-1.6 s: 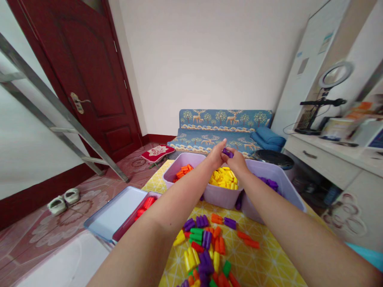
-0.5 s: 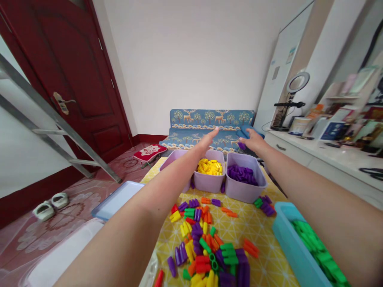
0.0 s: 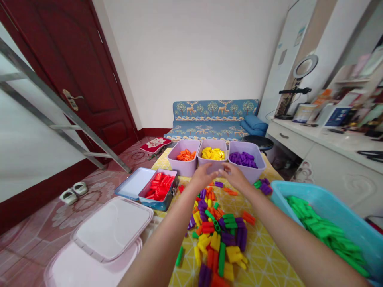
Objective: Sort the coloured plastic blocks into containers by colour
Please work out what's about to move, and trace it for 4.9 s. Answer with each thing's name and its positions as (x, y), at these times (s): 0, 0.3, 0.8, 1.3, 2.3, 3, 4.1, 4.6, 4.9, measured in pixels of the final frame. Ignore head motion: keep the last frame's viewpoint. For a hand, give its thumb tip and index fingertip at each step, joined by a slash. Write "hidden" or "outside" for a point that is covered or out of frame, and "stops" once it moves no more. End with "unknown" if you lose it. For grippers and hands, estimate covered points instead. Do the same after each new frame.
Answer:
orange plastic blocks: hidden hidden (208, 190) (213, 205) (213, 196) (210, 192) (209, 194) (189, 164) (192, 156)
left hand: (218, 172)/(212, 164) (211, 204)/(204, 190) (208, 196)/(209, 185) (210, 208)/(213, 197) (208, 194)/(209, 190) (207, 190)/(205, 187) (202, 192)/(207, 190) (189, 163)/(187, 159) (193, 165)/(191, 156)
right hand: (219, 169)/(219, 164) (224, 201)/(222, 192) (214, 194)/(206, 184) (213, 209)/(209, 193) (216, 195)/(212, 192) (216, 194)/(217, 190) (215, 193)/(216, 190) (216, 199)/(215, 197) (217, 198)/(215, 196)

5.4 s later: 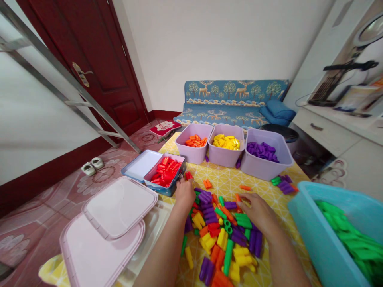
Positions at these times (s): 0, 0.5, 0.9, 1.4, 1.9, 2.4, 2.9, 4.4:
yellow plastic block: hidden hidden (212, 187) (222, 190) hidden hidden hidden hidden
left hand: (189, 187)/(193, 180) (214, 188)/(217, 186) (210, 194)/(217, 182) (216, 188)/(221, 181) (204, 185)/(201, 172) (206, 188)/(208, 179) (214, 197)/(218, 178) (218, 186)/(218, 179)
right hand: (239, 200)/(237, 195) (220, 196)/(218, 187) (219, 198)/(215, 185) (222, 195)/(222, 190) (235, 162)/(239, 152) (235, 195)/(231, 182) unknown

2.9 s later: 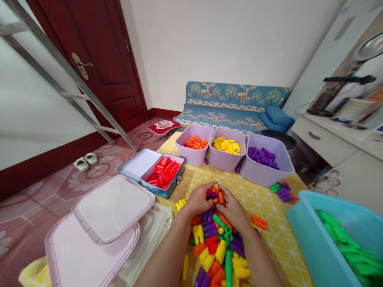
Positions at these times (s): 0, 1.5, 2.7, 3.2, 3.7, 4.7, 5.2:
bunch of purple blocks: hidden hidden hidden hidden hidden (206, 212) (222, 193)
left hand: (212, 202)/(218, 182) (219, 191)/(218, 183) (220, 193)/(218, 188) (229, 207)/(228, 191) (216, 191)/(222, 186) (200, 218)/(205, 200) (223, 191)/(221, 184)

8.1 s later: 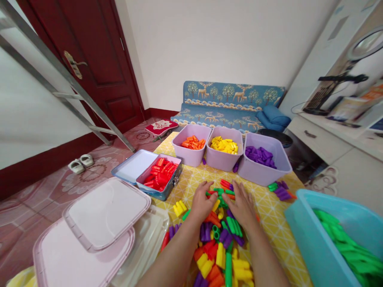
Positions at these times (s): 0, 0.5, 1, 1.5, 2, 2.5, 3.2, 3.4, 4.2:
green plastic block: (273, 187) (273, 187) (254, 196) (235, 205) hidden hidden hidden hidden hidden
purple plastic block: (282, 194) (282, 194) (262, 204) (242, 213) hidden hidden hidden hidden hidden
orange plastic block: hidden hidden hidden (251, 231) (251, 231) (251, 231) (212, 232) (212, 222) (210, 182)
left hand: (215, 193)/(213, 182) (214, 190)/(216, 189) (213, 191)/(216, 189) (213, 191)/(216, 188) (214, 190)/(216, 187) (215, 193)/(217, 187) (212, 184)/(217, 192) (208, 182)/(219, 194) (210, 184)/(212, 181)
right hand: (224, 194)/(229, 181) (258, 193)/(264, 186) (264, 189)/(273, 182) (250, 196)/(254, 191) (234, 192)/(233, 188) (221, 200)/(220, 190) (220, 237)/(216, 227) unknown

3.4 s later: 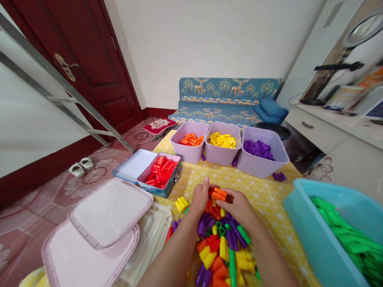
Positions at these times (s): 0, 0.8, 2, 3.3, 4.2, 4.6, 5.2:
orange plastic block: (213, 216) (210, 177) hidden hidden hidden hidden hidden
green plastic block: (220, 229) (220, 229) hidden (214, 195) (216, 195) (218, 194) (223, 190)
left hand: (208, 177)/(219, 188) (210, 179)/(211, 176) (231, 260)/(225, 211) (218, 196)/(219, 191) (216, 200)/(219, 184) (217, 199)/(218, 185) (217, 191)/(215, 187)

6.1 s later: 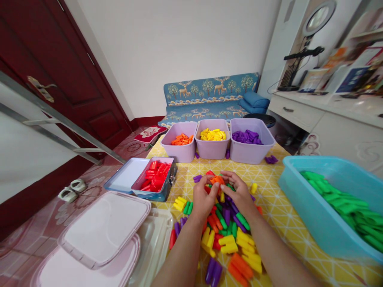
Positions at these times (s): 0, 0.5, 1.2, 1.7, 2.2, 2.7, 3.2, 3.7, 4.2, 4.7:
orange plastic blocks: (217, 181) (216, 180) (216, 179) (213, 179) (184, 125) hidden hidden hidden hidden hidden
orange plastic blocks: hidden hidden hidden hidden hidden (216, 191) (209, 187) (211, 184) (211, 183) (208, 187)
left hand: (217, 183)/(216, 178) (211, 180)/(213, 174) (216, 181)/(214, 172) (215, 182)/(213, 172) (189, 128)/(184, 123) (216, 204)/(214, 184) unknown
right hand: (221, 185)/(221, 174) (222, 182)/(222, 175) (219, 183)/(221, 181) (219, 185)/(219, 173) (222, 183)/(220, 173) (223, 184)/(222, 176) (216, 194)/(211, 178) (217, 184)/(214, 176) (216, 186)/(215, 177) (214, 187)/(212, 180)

